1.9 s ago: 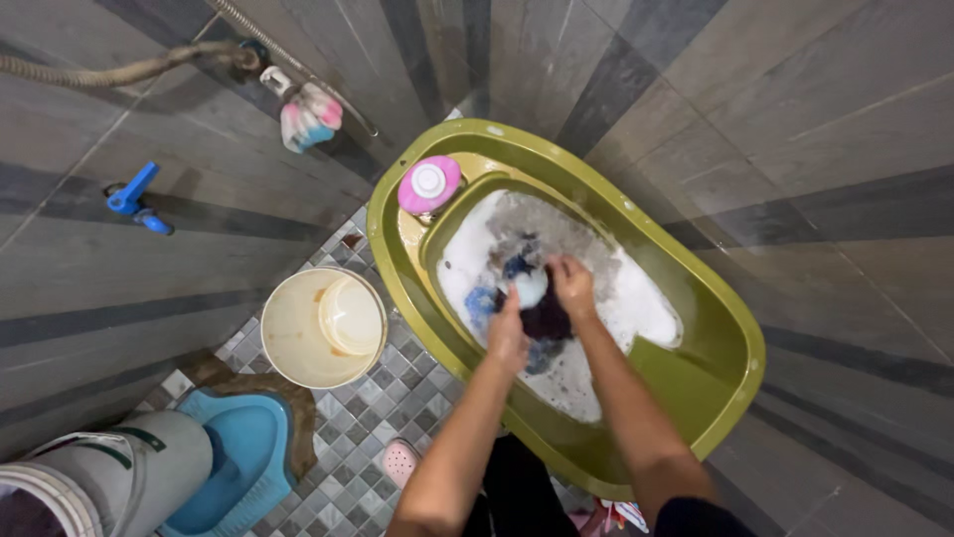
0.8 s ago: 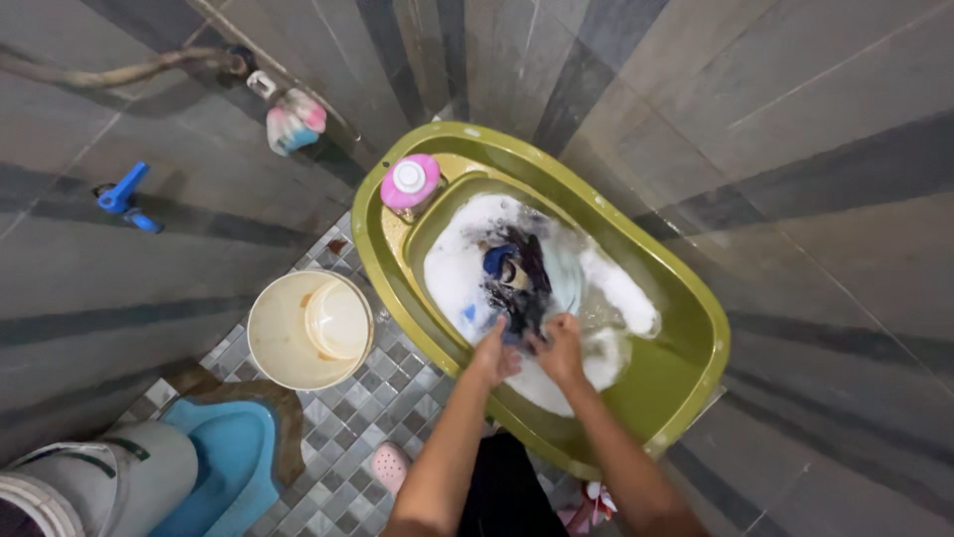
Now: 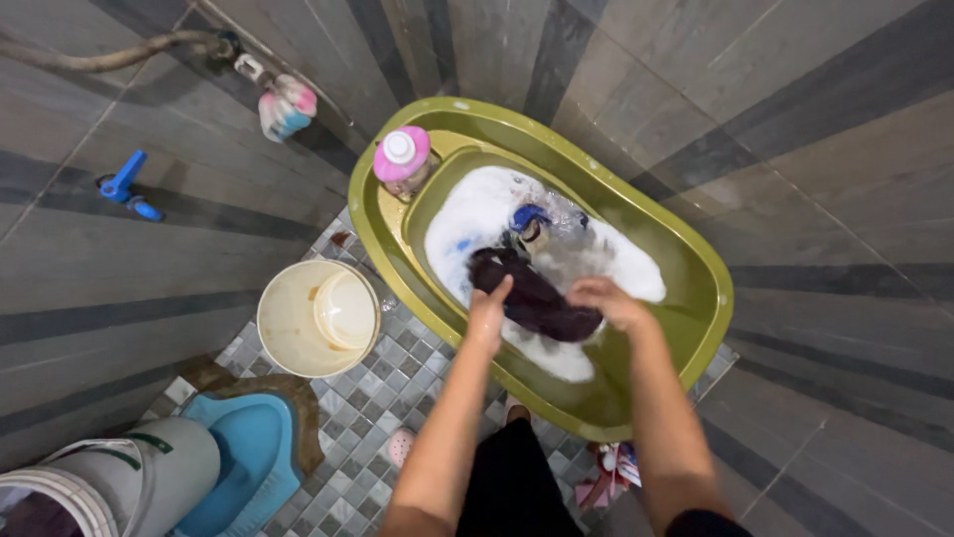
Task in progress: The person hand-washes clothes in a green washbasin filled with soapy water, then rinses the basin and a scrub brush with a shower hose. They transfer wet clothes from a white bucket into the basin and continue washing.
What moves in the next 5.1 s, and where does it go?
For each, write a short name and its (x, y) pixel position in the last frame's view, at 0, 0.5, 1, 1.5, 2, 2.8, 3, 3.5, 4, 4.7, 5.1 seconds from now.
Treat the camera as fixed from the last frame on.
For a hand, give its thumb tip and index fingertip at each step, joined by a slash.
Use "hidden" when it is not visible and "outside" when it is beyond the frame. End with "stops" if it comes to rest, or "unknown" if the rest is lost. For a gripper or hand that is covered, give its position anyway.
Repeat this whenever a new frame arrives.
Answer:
dark maroon garment: (534, 300) (549, 301) (598, 266) (572, 229) (572, 229) (572, 229) (572, 229) (514, 250) (451, 255) (185, 438) (32, 519)
pale blue garment: (518, 303) (515, 308) (505, 303) (527, 323) (579, 289) (519, 287) (497, 298) (537, 304) (474, 294) (169, 482) (60, 522)
left hand: (508, 279)/(508, 277) (505, 290)/(515, 287) (483, 320)/(481, 282) (516, 350)/(516, 327) (486, 300)/(484, 296) (505, 298)/(517, 312) (518, 293)/(535, 303) (508, 299)/(546, 288) (513, 311)/(506, 303) (292, 438)/(251, 414) (167, 498)/(120, 512)
right hand: (572, 296)/(570, 294) (578, 282)/(577, 280) (648, 268)/(641, 264) (535, 321)/(542, 318) (668, 290)/(676, 288) (514, 338)/(513, 325) (513, 339)/(509, 326) (533, 294)/(529, 284) (481, 262)/(482, 251) (247, 438)/(217, 401) (250, 491)/(228, 465)

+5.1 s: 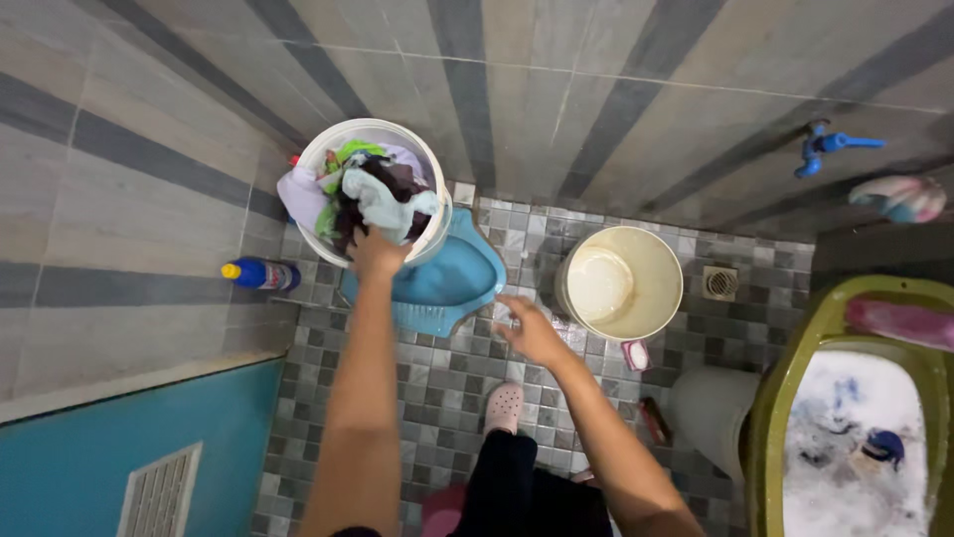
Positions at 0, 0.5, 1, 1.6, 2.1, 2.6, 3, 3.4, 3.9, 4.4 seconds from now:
pale blue garment: (382, 204) (416, 233) stops
black, navy and beige garments: (876, 452) (876, 452) (876, 452) (842, 457) (879, 479) (868, 439) (866, 474) (899, 483) (884, 468) outside
left hand: (406, 251)/(370, 223) (537, 338)/(536, 331) (654, 379)/(655, 372) (790, 445)/(776, 433) (772, 417)/(763, 428) (745, 404)/(742, 416) (784, 431)/(762, 435) (772, 381)/(774, 375) (772, 418)/(763, 444) (918, 513)/(916, 524)
right hand: (494, 329)/(496, 294) (709, 333)/(713, 329) (781, 425)/(833, 419) (773, 467)/(773, 465) (834, 428)/(830, 434) (791, 438)/(794, 447) (847, 438)/(841, 440) (819, 503)/(842, 496) (795, 466)/(807, 454) outside

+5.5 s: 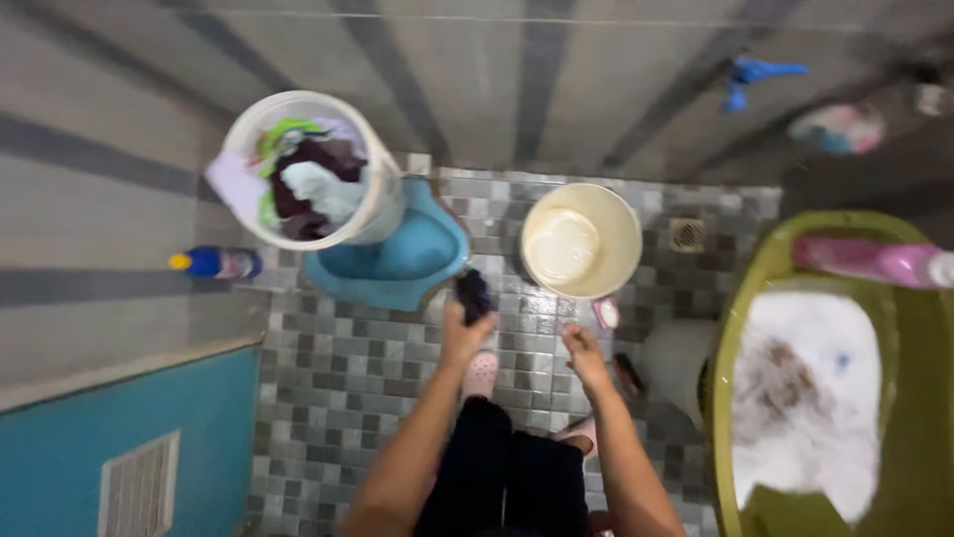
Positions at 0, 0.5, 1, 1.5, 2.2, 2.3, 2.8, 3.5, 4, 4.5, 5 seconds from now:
black, navy and beige garments: (474, 295) (307, 159) (368, 175) stops
brown and blue garments: (797, 376) (797, 376) (797, 376) (796, 355) (870, 377) (837, 393) (793, 406) (808, 440) outside outside outside
left hand: (494, 317)/(476, 308) (375, 213)/(351, 192) (439, 270)/(433, 267) (615, 397)/(607, 391) (754, 373)/(753, 381) (783, 370)/(787, 396) (775, 404)/(774, 395) (819, 402)/(795, 412) outside outside outside/(938, 336)
right hand: (566, 332)/(565, 329) (517, 302)/(518, 302) (737, 346)/(737, 344) (731, 336)/(758, 319) (846, 399)/(860, 401) (833, 430)/(842, 434) (826, 431)/(827, 430) (806, 487)/(815, 483) outside outside outside

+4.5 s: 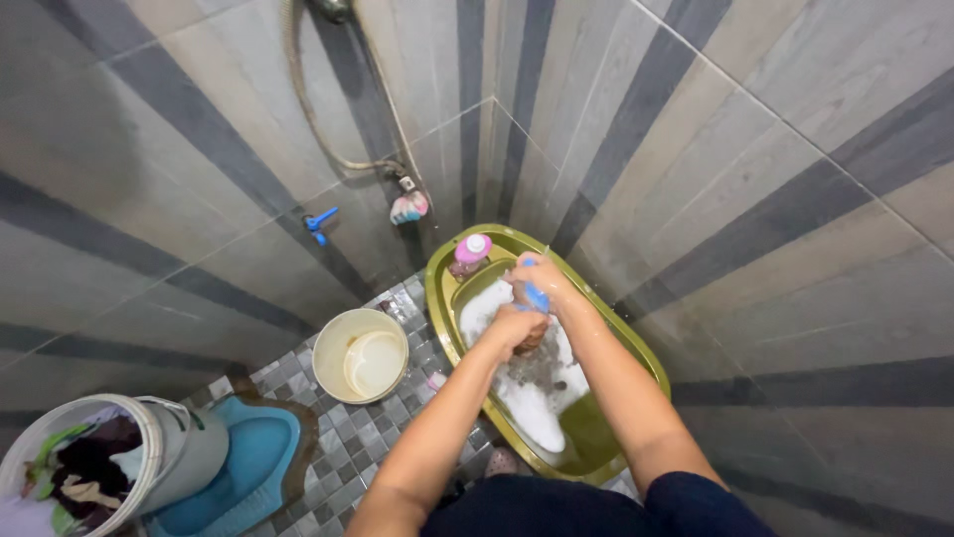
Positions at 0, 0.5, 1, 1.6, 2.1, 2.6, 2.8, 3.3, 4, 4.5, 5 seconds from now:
brown and blue garments: (532, 306) (500, 307) (304, 448) (75, 486) stops
pink detergent bottle: (471, 252) (471, 252) (471, 252) (471, 252) (471, 252) (471, 252) (463, 256) (462, 255) (287, 372) outside outside
left hand: (549, 318)/(536, 326) (514, 326)/(500, 319) (328, 438)/(336, 432) (91, 467)/(131, 450) outside (240, 515)/(252, 506) (312, 472)/(324, 471) (340, 401)/(350, 402) (346, 383)/(300, 364) (303, 529)/(247, 522) outside
right hand: (509, 276)/(518, 272) (487, 280)/(490, 276) (568, 376)/(566, 377) (423, 365)/(423, 369) (448, 360)/(452, 362) (455, 275)/(489, 277) (453, 239)/(499, 240) (465, 257)/(483, 244) (292, 356)/(315, 341) (234, 521)/(249, 489) outside/(154, 517)

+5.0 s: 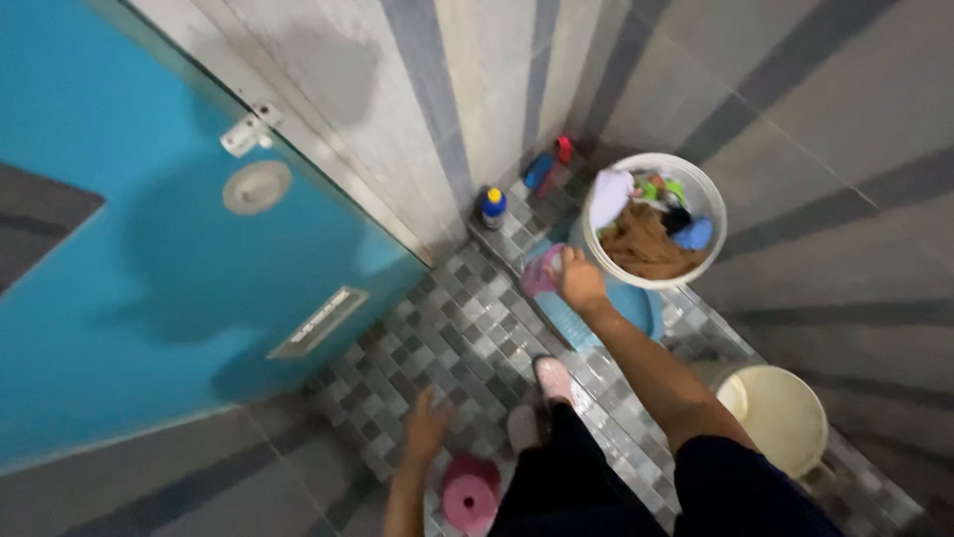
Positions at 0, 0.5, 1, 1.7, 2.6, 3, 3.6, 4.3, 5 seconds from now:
pink detergent bottle: (546, 270) (530, 204) (520, 182) (520, 182) (520, 182) hidden hidden hidden hidden
cream plastic bucket: (771, 421) (771, 421) (771, 421) (771, 421) (771, 421) (771, 421) (771, 421) (651, 326) (644, 325)
pink soap dish with soap: (690, 429) (690, 429) (690, 429) (690, 429) (690, 429) (690, 429) (690, 429) (690, 429) (622, 401)
left hand: (449, 400)/(433, 381) (462, 406)/(457, 397) (473, 390)/(466, 385) (512, 346)/(507, 337) (626, 336)/(621, 331) (766, 320)/(756, 315) (720, 316)/(719, 319) (586, 327)/(579, 324) (577, 321)/(570, 313)
right hand: (545, 270)/(563, 252) (536, 211)/(556, 202) (521, 223)/(538, 208) (754, 356)/(751, 363) (781, 317)/(771, 307) (758, 293)/(752, 283) (719, 343)/(711, 335) (623, 379)/(633, 370) (582, 408)/(584, 390)

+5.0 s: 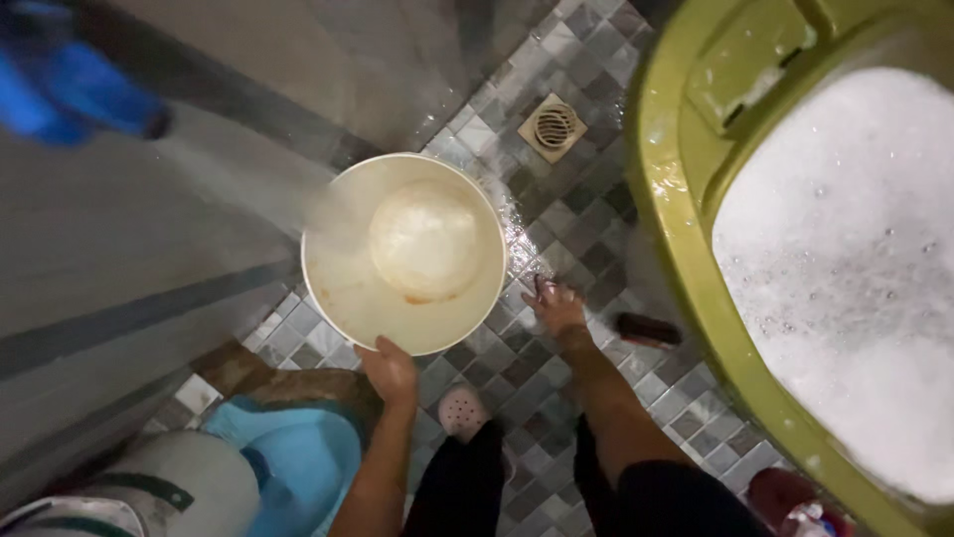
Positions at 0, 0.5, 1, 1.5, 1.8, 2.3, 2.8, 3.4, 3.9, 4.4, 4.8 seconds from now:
cream plastic bucket: (404, 254) (371, 238) (396, 277) (416, 323) (454, 291) (391, 290) (373, 275) (353, 255) stops
pink soap dish with soap: (553, 291) (616, 341) (667, 411) stops
red-brown scrub brush: (647, 330) (647, 330) (634, 326) (611, 334) (606, 340) (628, 417) (600, 399) (681, 492) outside outside outside
left hand: (381, 340)/(370, 334) (361, 336)/(348, 324) (341, 320)/(334, 330) (509, 322)/(472, 322) (546, 308)/(526, 301) (332, 309)/(329, 327) (379, 332)/(394, 337) (499, 391)/(502, 406) (694, 534)/(662, 531) outside outside
right hand: (548, 317)/(525, 295) (581, 347)/(580, 323) (627, 333)/(647, 313) (578, 330)/(603, 317) (568, 334)/(586, 332) (596, 392)/(617, 379) (579, 385)/(599, 370) (695, 440)/(662, 419) outside outside outside

